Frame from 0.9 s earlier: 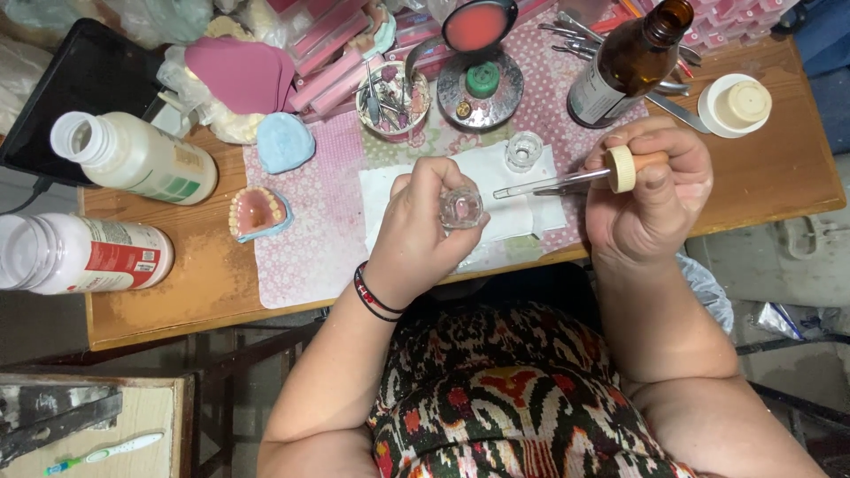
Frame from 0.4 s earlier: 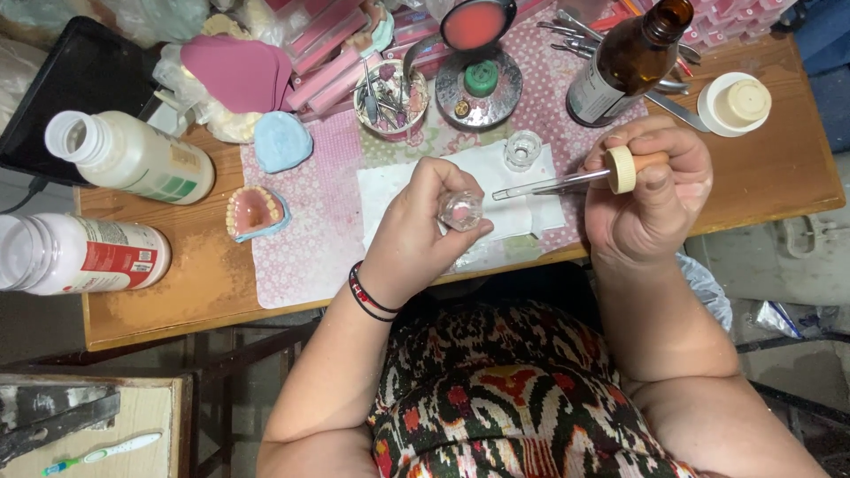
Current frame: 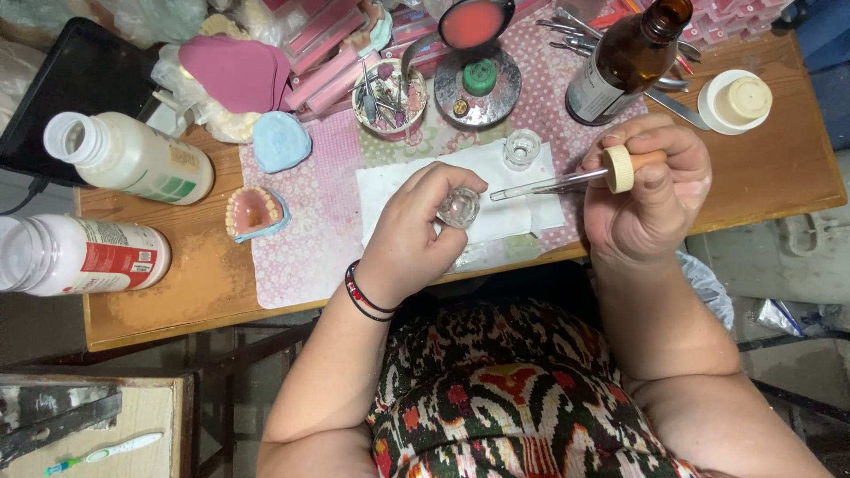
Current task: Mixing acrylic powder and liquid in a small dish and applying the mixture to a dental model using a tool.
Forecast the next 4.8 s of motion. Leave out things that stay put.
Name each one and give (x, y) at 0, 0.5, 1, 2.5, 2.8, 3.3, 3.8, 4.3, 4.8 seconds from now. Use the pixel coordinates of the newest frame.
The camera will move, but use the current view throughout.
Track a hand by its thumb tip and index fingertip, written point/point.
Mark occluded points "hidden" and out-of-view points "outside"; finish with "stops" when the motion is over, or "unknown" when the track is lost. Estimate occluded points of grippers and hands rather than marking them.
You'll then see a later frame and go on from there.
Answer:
small glass dish with pink acrylic: (457, 207) (462, 204) (453, 194) (473, 206) stops
glass dropper with cream cap and orange bulb: (611, 170) (653, 155) outside (669, 18) stops
thin metal mixing spatula: (568, 191) (568, 191) (568, 191) (562, 226) (548, 240) (550, 236) (552, 235) (536, 251) (540, 244)
left hand: (444, 227)/(477, 190) (477, 219)/(482, 185) (473, 214)/(467, 169) (484, 219)/(475, 177) stops
right hand: (645, 170)/(631, 149) (695, 156)/(681, 138) outside (526, 218)/(516, 210) (515, 226)/(506, 224) (505, 228)/(500, 231) (510, 223)/(506, 225) (507, 230)/(503, 236) (504, 238)/(501, 243)

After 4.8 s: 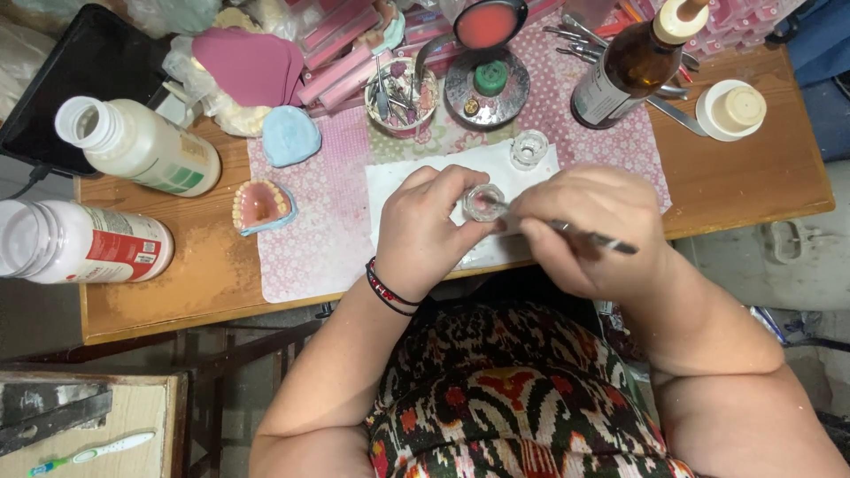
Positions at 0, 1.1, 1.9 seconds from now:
thin metal mixing spatula: (564, 228) (610, 196) (633, 164)
left hand: (495, 219)/(480, 181) (505, 220)/(484, 178) (494, 214)/(485, 164)
right hand: (518, 230)/(513, 237) (594, 198)/(577, 188) (637, 160)/(630, 158)

